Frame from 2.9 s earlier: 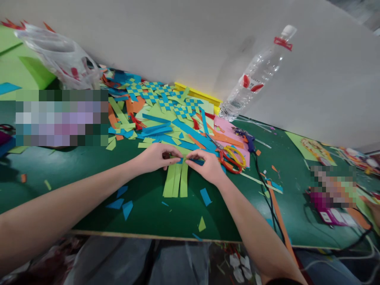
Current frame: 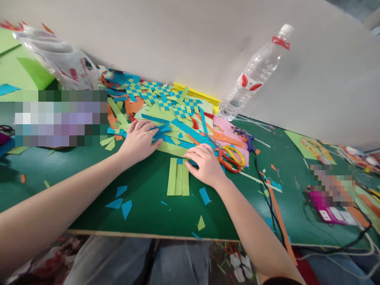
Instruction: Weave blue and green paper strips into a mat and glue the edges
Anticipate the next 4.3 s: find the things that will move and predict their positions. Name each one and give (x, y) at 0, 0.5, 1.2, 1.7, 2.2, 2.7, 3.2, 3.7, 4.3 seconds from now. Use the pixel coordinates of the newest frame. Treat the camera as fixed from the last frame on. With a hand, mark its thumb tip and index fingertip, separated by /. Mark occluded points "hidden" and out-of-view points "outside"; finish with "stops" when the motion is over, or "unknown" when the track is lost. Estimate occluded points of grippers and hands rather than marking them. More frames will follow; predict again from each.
blue paper strip: (161, 127) (164, 138) (173, 142) (167, 139) (169, 138) (166, 140) (165, 139) (168, 152) (169, 156)
blue paper strip: (163, 131) (166, 130) (173, 129) (181, 137) (181, 139) (177, 144) (173, 151) (155, 132) (155, 132)
left hand: (162, 139)/(159, 132) (166, 138)/(173, 133) (167, 142)/(168, 133) (166, 138)/(165, 129) (165, 135)/(166, 133) (163, 132)/(165, 130) (163, 135)/(165, 135) (172, 147)/(171, 148) (175, 151)/(173, 155)

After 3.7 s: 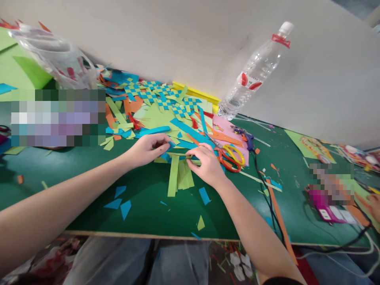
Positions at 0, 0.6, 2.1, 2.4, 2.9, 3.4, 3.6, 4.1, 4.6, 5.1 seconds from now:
blue paper strip: (167, 152) (168, 156) (175, 153) (176, 153) (185, 165) (187, 164) (187, 164) (187, 163) stops
left hand: (171, 147)/(171, 148) (174, 151)/(173, 155) (176, 153)/(175, 155) (177, 160)/(177, 155) (176, 169)/(182, 162) (178, 166)/(179, 164) stops
right hand: (189, 158)/(186, 159) (190, 158)/(186, 157) (178, 178)/(175, 160) (178, 185)/(176, 161) (178, 187)/(177, 164) (177, 181)/(177, 163) (178, 176)/(176, 164) (178, 174)/(176, 164) (179, 170)/(175, 163) (179, 171)/(176, 168)

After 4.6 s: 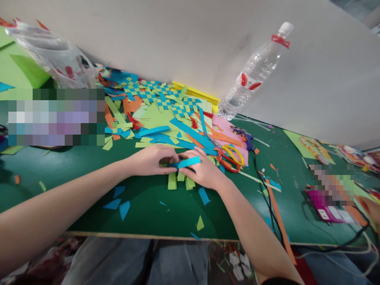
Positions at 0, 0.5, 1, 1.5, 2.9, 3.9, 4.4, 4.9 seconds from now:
blue paper strip: (185, 163) (184, 161) (184, 159) (183, 159) (182, 170) stops
left hand: (177, 169)/(176, 165) (175, 167)/(175, 164) (174, 167)/(174, 164) (174, 167)/(174, 164) (174, 171)/(175, 171) (173, 171)/(177, 170) (174, 172)/(175, 170) (170, 173)/(176, 157)
right hand: (179, 170)/(175, 163) (179, 171)/(175, 168) (178, 190)/(177, 168) (179, 176)/(176, 168) (180, 162)/(183, 162) (187, 157)/(176, 150) (190, 158)/(185, 137) (187, 162)/(184, 140)

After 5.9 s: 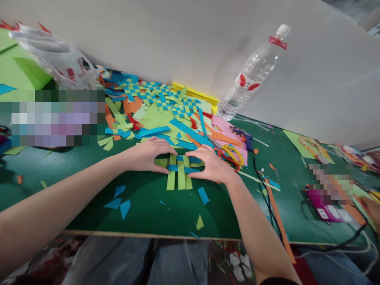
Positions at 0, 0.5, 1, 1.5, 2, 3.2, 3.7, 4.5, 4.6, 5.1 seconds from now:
right hand: (189, 176)/(185, 157) (190, 174)/(185, 158) (192, 177)/(184, 157) (194, 173)/(184, 160) (194, 170)/(184, 160) (189, 172)/(186, 167) (191, 171)/(186, 167) (189, 173)/(185, 161) (188, 175)/(185, 160) (187, 177)/(185, 161)

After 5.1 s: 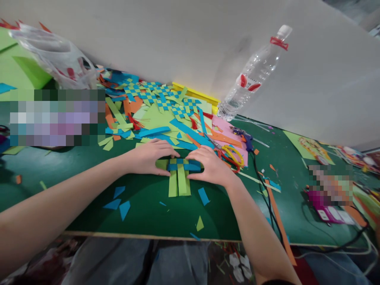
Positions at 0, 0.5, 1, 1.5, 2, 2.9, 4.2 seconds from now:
right hand: (187, 177)/(185, 161) (187, 176)/(185, 161) (188, 173)/(188, 160) (188, 172)/(188, 161) (188, 172)/(188, 161) (193, 172)/(188, 162) (189, 172)/(188, 166)

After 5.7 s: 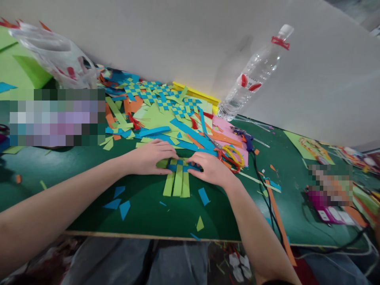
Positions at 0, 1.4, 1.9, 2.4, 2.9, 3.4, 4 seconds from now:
right hand: (188, 171)/(186, 164) (185, 181)/(185, 164) (185, 180)/(185, 163) (184, 179)/(185, 163) (186, 169)/(186, 159) (184, 169)/(184, 161) (183, 173)/(183, 163)

